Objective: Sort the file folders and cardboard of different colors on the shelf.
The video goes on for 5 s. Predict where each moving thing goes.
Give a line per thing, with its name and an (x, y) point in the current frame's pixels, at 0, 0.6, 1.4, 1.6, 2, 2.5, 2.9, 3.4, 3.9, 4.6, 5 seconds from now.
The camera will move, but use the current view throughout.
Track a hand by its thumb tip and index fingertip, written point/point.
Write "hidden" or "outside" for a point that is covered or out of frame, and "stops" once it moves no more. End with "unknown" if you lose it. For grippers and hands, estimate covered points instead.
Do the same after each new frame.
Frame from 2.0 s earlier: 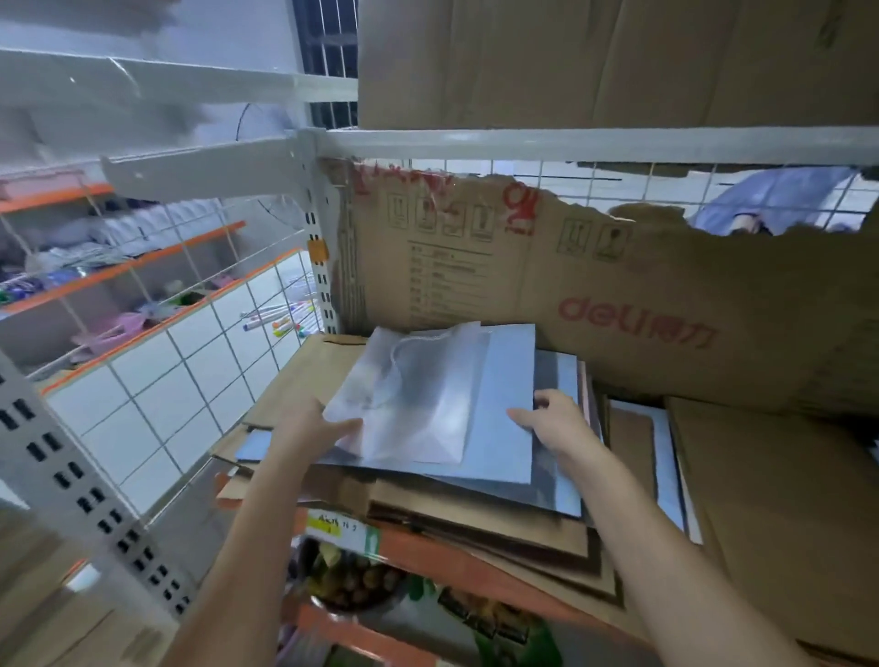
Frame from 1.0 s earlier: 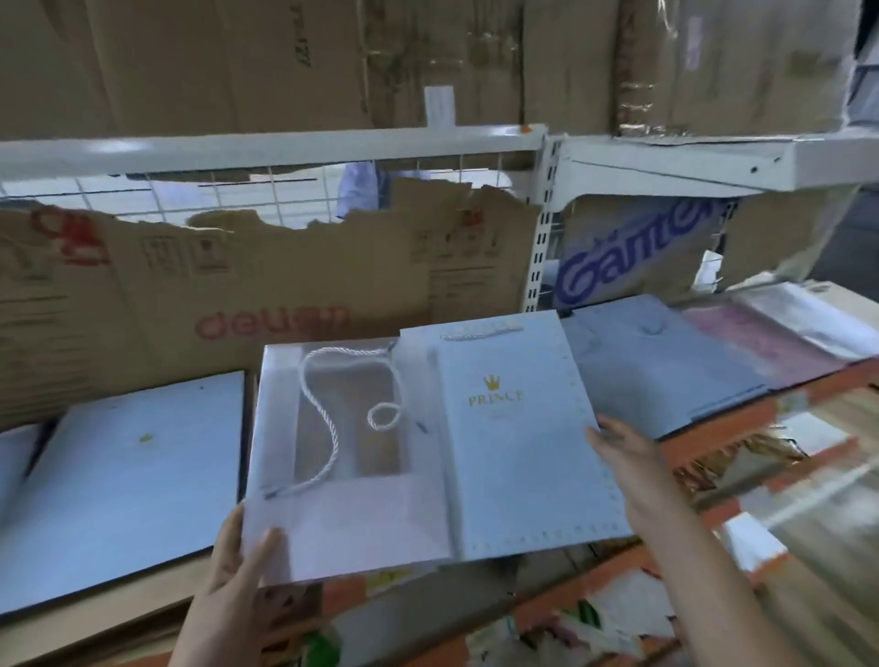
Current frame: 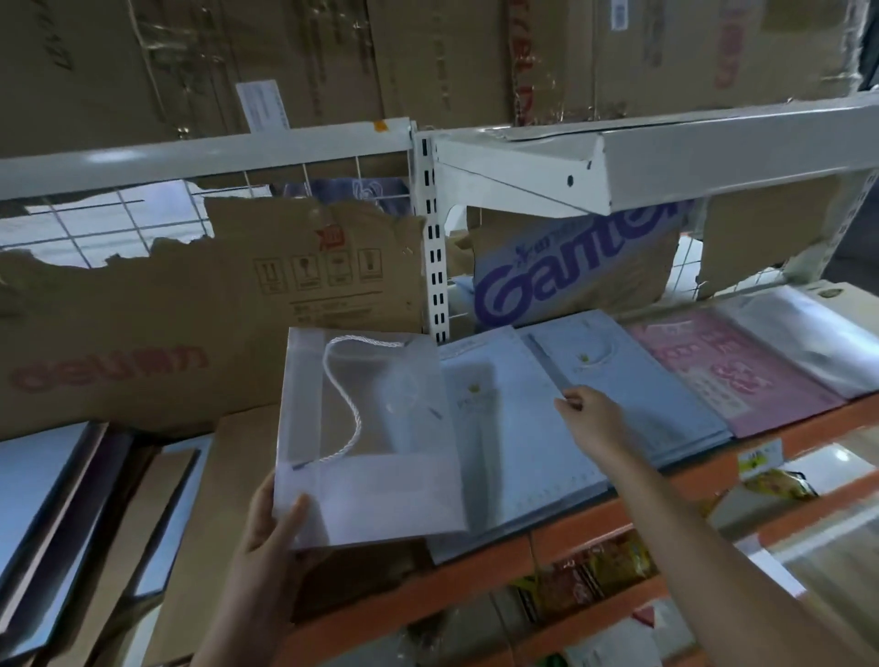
translucent white gift bag: (368, 435) (540, 385) (823, 332) (821, 314) (823, 310) (825, 327) (821, 335) stops
light blue Prince paper bag: (501, 433) (440, 425) stops
left hand: (309, 494)/(306, 460) (490, 424)/(484, 393) (790, 355)/(775, 342) (793, 337)/(778, 314) (825, 325)/(770, 318) (828, 365)/(792, 382) (812, 398)/(797, 389) (717, 410)/(674, 403) outside outside outside
right hand: (557, 397)/(563, 394) (663, 386)/(655, 381) outside outside outside outside/(866, 308) (877, 306)/(853, 302) (743, 358)/(719, 362) (507, 536)/(474, 527) (41, 581)/(41, 574) outside/(47, 537)

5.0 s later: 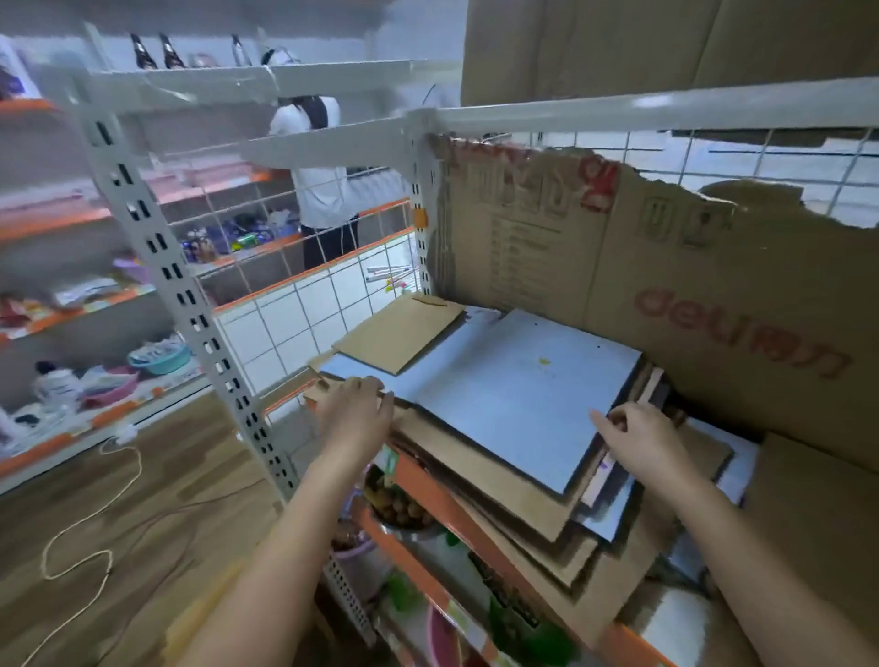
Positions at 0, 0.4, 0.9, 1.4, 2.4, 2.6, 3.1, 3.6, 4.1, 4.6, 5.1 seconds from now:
light blue Prince paper bag: (525, 392) (522, 390) (563, 394) (803, 536) hidden hidden hidden outside stops
small brown paper bag: (398, 331) (401, 337) (409, 328) (552, 405) outside outside outside hidden hidden hidden hidden
left hand: (385, 390)/(375, 385) (387, 343)/(356, 334) (380, 332)/(368, 330) (492, 407)/(491, 401) unknown
right hand: (590, 410)/(607, 436) (569, 409)/(595, 417) (641, 405)/(649, 403) outside unknown

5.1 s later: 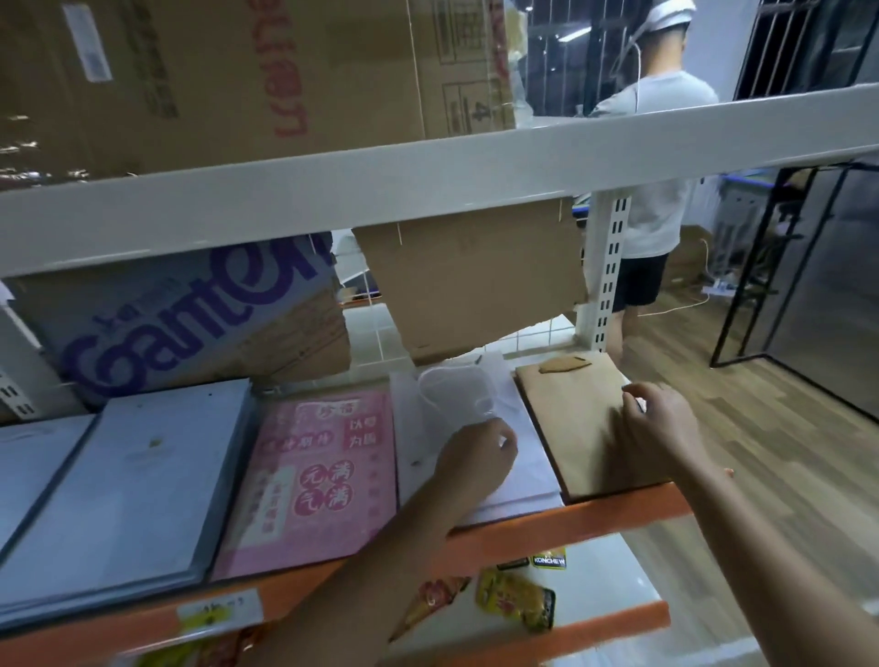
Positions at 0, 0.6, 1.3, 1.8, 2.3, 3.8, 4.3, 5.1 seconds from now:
left hand: (507, 433)/(508, 443) (106, 498)/(124, 486) outside outside outside outside outside outside
right hand: (628, 397)/(624, 395) (283, 450)/(297, 448) outside outside outside outside outside outside

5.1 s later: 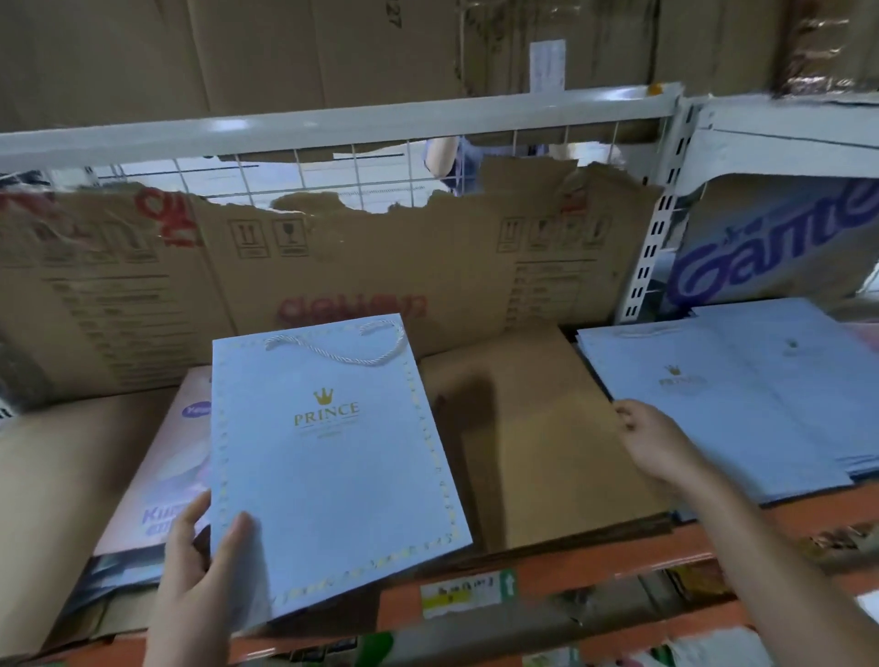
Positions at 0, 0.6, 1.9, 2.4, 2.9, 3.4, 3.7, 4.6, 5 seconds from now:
light blue Prince paper bag: (334, 461) (426, 455) (706, 399) (689, 402) stops
pink anime girl gift bag: (168, 461) (168, 461) (168, 461) (168, 461) (168, 461) (236, 447) (260, 437) (546, 400) (787, 399)
brown paper bag with handle: (62, 502) (62, 502) (62, 502) (62, 502) (62, 502) (61, 513) (54, 518) (331, 466) (485, 453)
left hand: (261, 503)/(238, 472) (326, 497)/(316, 465) (654, 418)/(619, 406) (573, 415)/(547, 396) (174, 509)/(160, 505) outside outside (208, 533)/(205, 504) (429, 484)/(412, 467)
right hand: (614, 420)/(601, 404) (590, 420)/(592, 398) (848, 376)/(829, 366) (707, 356)/(684, 346) (384, 437)/(390, 447) (287, 449)/(306, 445) (308, 434)/(329, 422) (647, 428)/(638, 360) outside/(841, 372)

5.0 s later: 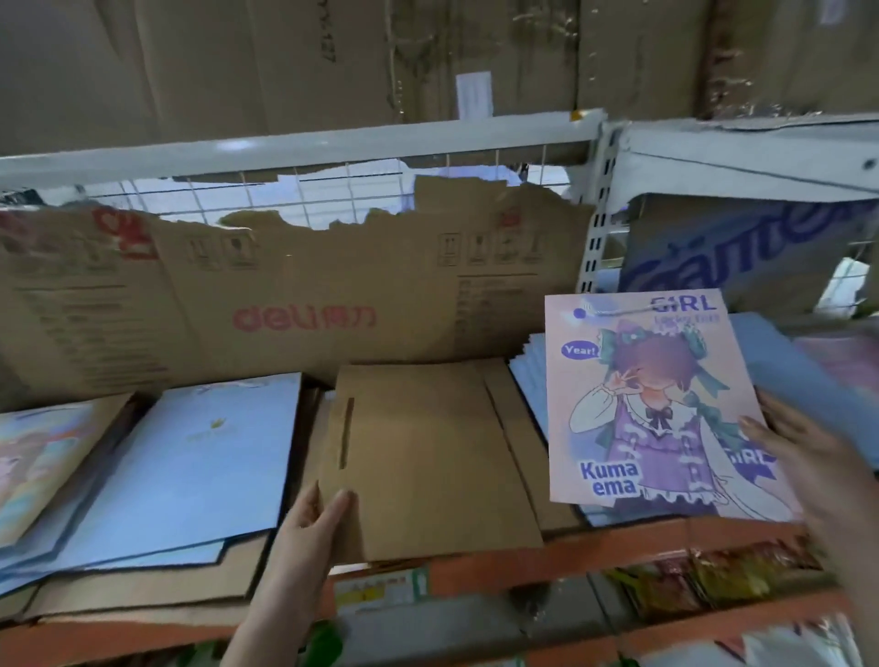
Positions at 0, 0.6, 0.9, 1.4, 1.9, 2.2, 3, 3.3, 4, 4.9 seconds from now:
pink anime girl gift bag: (659, 406) (739, 414) (876, 415) outside outside outside outside stops
brown paper bag with handle: (429, 461) (446, 452) (428, 443) stops
yellow Sweet Girl gift bag: (41, 461) (41, 461) (41, 461) (41, 461) (41, 461) (41, 461) (41, 461) (41, 461) (41, 461) (18, 470)
light blue Prince paper bag: (192, 465) (192, 465) (192, 465) (192, 465) (192, 465) (192, 465) (192, 465) (192, 465) (192, 465) (218, 442)
left hand: (349, 485)/(341, 470) (462, 465)/(439, 446) (632, 422)/(621, 398) (741, 391)/(734, 375) (788, 384)/(761, 372) (825, 405)/(792, 394) (651, 532)/(612, 506) outside/(368, 666) outside outside
right hand: (764, 423)/(744, 384) (819, 420)/(812, 393) outside outside outside outside (742, 443)/(706, 420) (524, 523)/(500, 511) (245, 466)/(266, 459) (210, 433)/(226, 409)

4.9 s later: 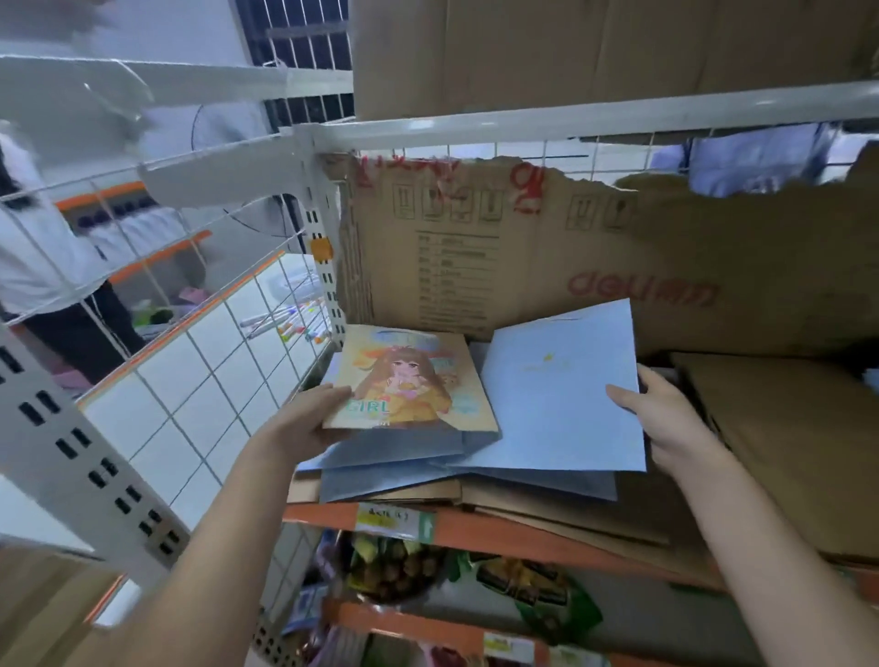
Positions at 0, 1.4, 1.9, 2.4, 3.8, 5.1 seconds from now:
yellow Sweet Girl gift bag: (408, 381) outside outside outside outside hidden
light blue Prince paper bag: (556, 392) outside outside outside outside hidden
left hand: (352, 391)/(361, 395) outside unknown

